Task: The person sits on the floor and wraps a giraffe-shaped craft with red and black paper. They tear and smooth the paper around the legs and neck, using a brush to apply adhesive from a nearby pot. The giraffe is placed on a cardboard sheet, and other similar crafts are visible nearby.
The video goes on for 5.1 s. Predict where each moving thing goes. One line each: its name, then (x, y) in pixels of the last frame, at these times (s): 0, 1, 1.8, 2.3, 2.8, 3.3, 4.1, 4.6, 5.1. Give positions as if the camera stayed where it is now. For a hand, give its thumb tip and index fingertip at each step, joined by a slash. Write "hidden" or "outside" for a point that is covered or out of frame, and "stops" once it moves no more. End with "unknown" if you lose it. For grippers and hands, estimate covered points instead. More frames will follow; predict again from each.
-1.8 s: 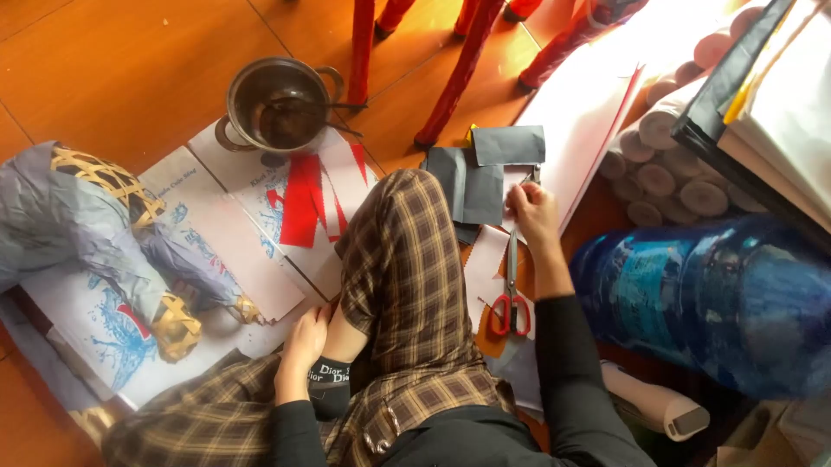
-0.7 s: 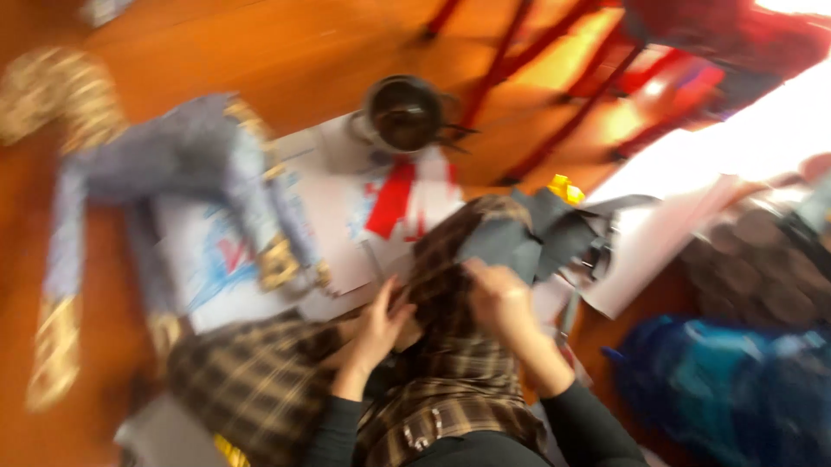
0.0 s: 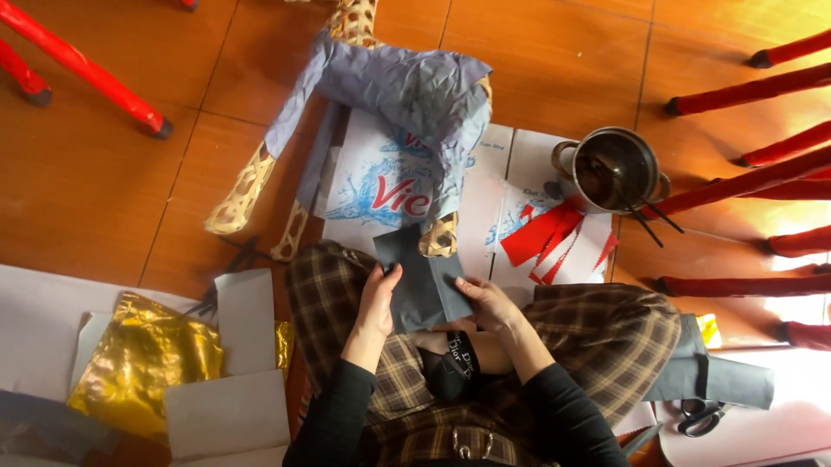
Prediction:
woven giraffe-shaped craft: (396, 88) (396, 88) (399, 87) (394, 90) (395, 98) (396, 108) (394, 110) (389, 107) (385, 108)
black paper piece: (422, 279) (410, 234) (428, 235) (437, 236) (439, 259) (460, 272) (440, 266) (433, 265) (426, 269)
left hand: (401, 259)/(389, 251) (384, 234)/(412, 221) (438, 241)/(410, 230) (446, 210)/(421, 199) (456, 233)/(426, 199) (473, 241)/(446, 210) (470, 238)/(458, 226) (465, 227)/(461, 228) (449, 247)/(449, 251)
right hand: (450, 276)/(445, 279) (445, 245)/(452, 244) (449, 225)/(455, 228) (449, 222)/(455, 207) (444, 237)/(441, 213) (443, 313)/(447, 285) (449, 255)/(454, 247) (442, 248)/(451, 238) (449, 262)/(455, 233)

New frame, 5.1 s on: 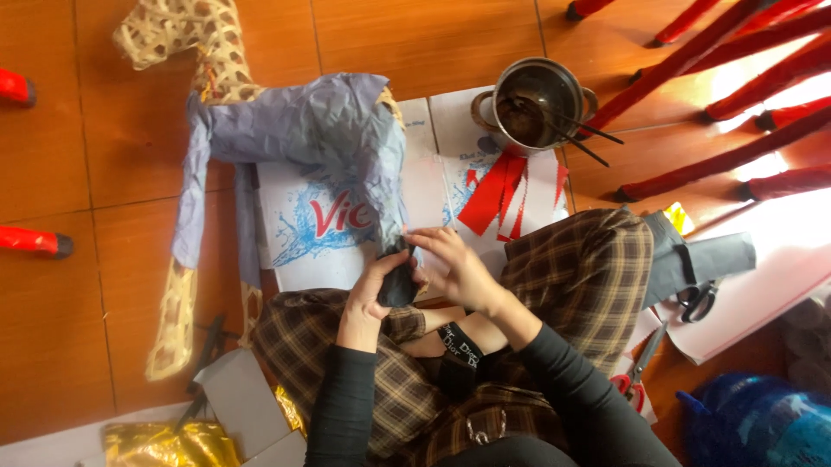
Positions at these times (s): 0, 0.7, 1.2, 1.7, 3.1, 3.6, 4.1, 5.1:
woven giraffe-shaped craft: (292, 123) (359, 123) (379, 131) (377, 128) (309, 127) (297, 143) (301, 148) (299, 134)
red paper strip with white back: hidden (621, 345) (621, 345) (612, 343) (724, 341) outside outside (499, 332)
red-handled scissors: (636, 374) (636, 374) (667, 366) (668, 397) stops
left hand: (410, 249)/(412, 252) (396, 252)/(407, 232) (397, 248)/(411, 231) (397, 246)/(410, 234) (374, 236)/(396, 238) (389, 248)/(400, 236) (394, 247)/(405, 250) (388, 239)/(404, 246)
right hand: (413, 272)/(407, 241) (668, 281)/(668, 271) (635, 368)/(644, 362) (648, 325)/(652, 330) (731, 317)/(757, 282) outside outside (469, 312)/(474, 286)

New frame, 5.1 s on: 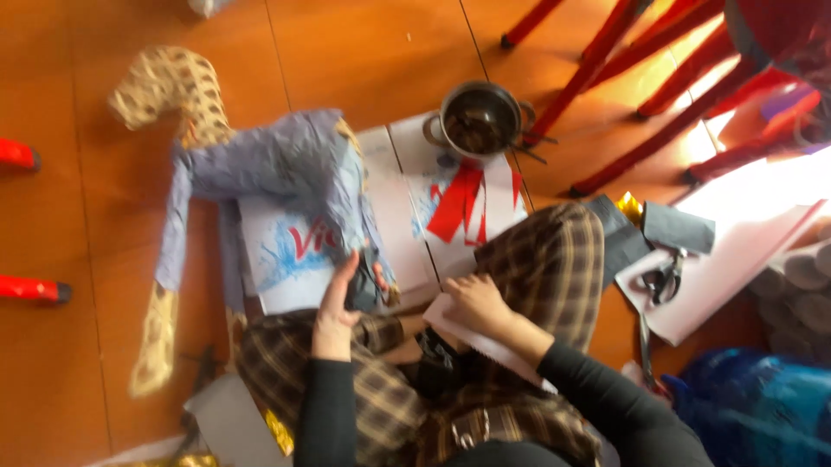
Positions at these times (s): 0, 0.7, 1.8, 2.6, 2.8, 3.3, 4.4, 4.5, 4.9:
woven giraffe-shaped craft: (266, 162) (266, 150) (266, 149) (250, 160) (249, 160) (253, 155) (261, 150) stops
black paper piece: (364, 283) (366, 286) (370, 279) (355, 297) (363, 297) (367, 295) (374, 290) stops
red paper strip with white back: (474, 331) (504, 228) (469, 156) (370, 267) (372, 264) (385, 255) (397, 252) stops
serrated paper strip with white back: (506, 357) (469, 307) stops
left hand: (355, 247)/(371, 254) (354, 254)/(377, 263) (358, 246)/(383, 258) (304, 283)/(330, 275) (326, 271)/(333, 275) (327, 268)/(336, 279) (381, 257)/(353, 242) (381, 257)/(354, 244) (388, 260)/(360, 246)
right hand: (445, 316)/(447, 290) (498, 206)/(490, 214) (454, 127)/(440, 108) (347, 288)/(320, 276) (384, 292)/(382, 296) (398, 261)/(405, 267) (388, 282)/(396, 278) (382, 288)/(389, 280) (386, 274)/(390, 274)

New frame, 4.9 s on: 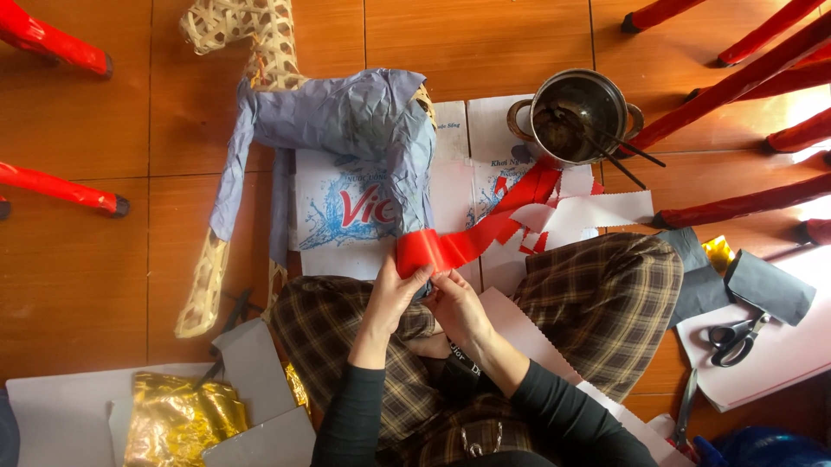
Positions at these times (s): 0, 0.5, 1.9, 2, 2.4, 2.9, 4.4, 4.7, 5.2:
red paper strip with white back: (454, 248) (455, 242) (441, 214) (465, 217) (456, 217) (436, 217) (450, 200) (458, 202) (406, 224)
left hand: (440, 264)/(412, 237) (437, 266)/(406, 241) (440, 225)/(466, 190) (439, 228)/(412, 198) (441, 243)/(406, 223) (424, 228)/(395, 204) (438, 222)/(396, 198) (434, 224)/(385, 189) (419, 208)/(369, 178)
right hand: (432, 272)/(437, 273) (420, 260)/(429, 230) (434, 238)/(449, 242) (439, 234)/(443, 242) (445, 238)/(443, 257) (393, 220)/(401, 225) (493, 181)/(496, 186) (485, 216)/(482, 207) (405, 171)/(389, 190)

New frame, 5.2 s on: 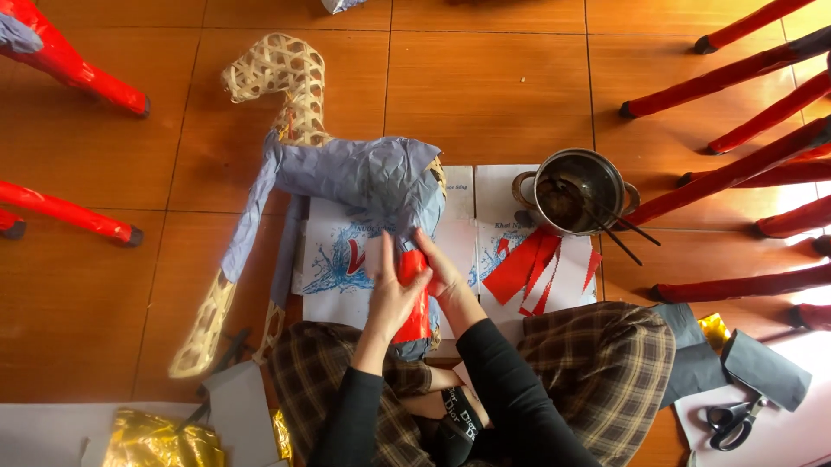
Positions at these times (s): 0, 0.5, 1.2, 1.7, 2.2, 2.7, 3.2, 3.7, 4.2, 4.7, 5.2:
red paper strip with white back: (413, 279) (426, 262) (423, 254) (423, 260) (427, 258) (418, 265) (414, 280) (409, 284) (414, 281) (417, 287) (420, 291)
thin dark glue brush: (615, 240) (615, 240) (615, 240) (615, 240) (615, 240) (615, 240) (615, 240) (615, 240) (615, 240) (608, 229) (571, 230)
left hand: (428, 266)/(382, 233) (460, 211)/(439, 150) (435, 246)/(426, 246) (441, 266)/(425, 258) (442, 259)/(397, 227) (437, 270)/(399, 232) (433, 266)/(396, 226) (416, 246)/(415, 244) (380, 221)/(395, 233) (383, 226)/(391, 239) (382, 223)/(392, 230)
right hand: (415, 227)/(398, 242) (422, 245)/(420, 236) (402, 288)/(428, 270) (403, 295)/(422, 271) (458, 244)/(465, 252) (426, 268)/(435, 241) (398, 227)/(409, 240) (393, 225)/(403, 235) (401, 228)/(413, 237) (600, 244)/(599, 235) (595, 269)/(583, 249)

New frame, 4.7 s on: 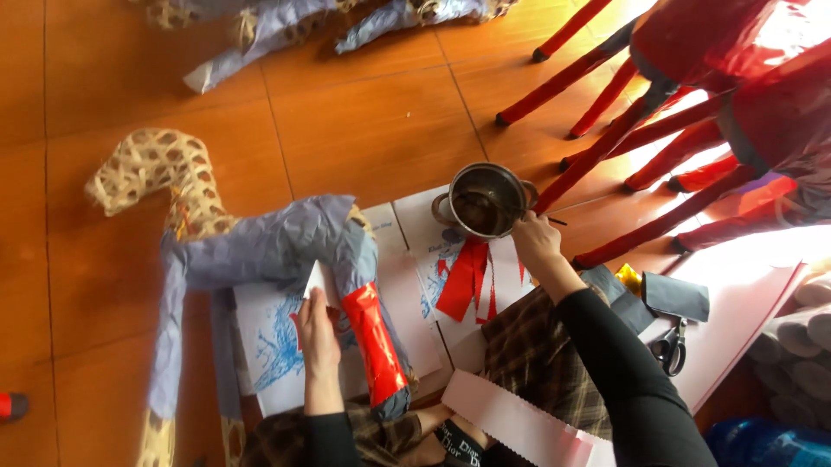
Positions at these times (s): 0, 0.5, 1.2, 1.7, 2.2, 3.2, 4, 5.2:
thin dark glue brush: (519, 223) (492, 235) (352, 307) (355, 290) (449, 247) (499, 238) stops
left hand: (319, 290)/(331, 299) (317, 287)/(329, 290) (339, 303)/(330, 283) (339, 316)/(316, 271) (333, 310)/(302, 270) (284, 299)/(319, 263) (356, 308)/(335, 295) outside
right hand: (518, 238)/(514, 231) (522, 263)/(507, 248) (404, 322)/(385, 312) (406, 319)/(386, 306) (477, 277)/(465, 266) (339, 273)/(352, 271) (334, 276)/(367, 228) (396, 377)/(387, 340)

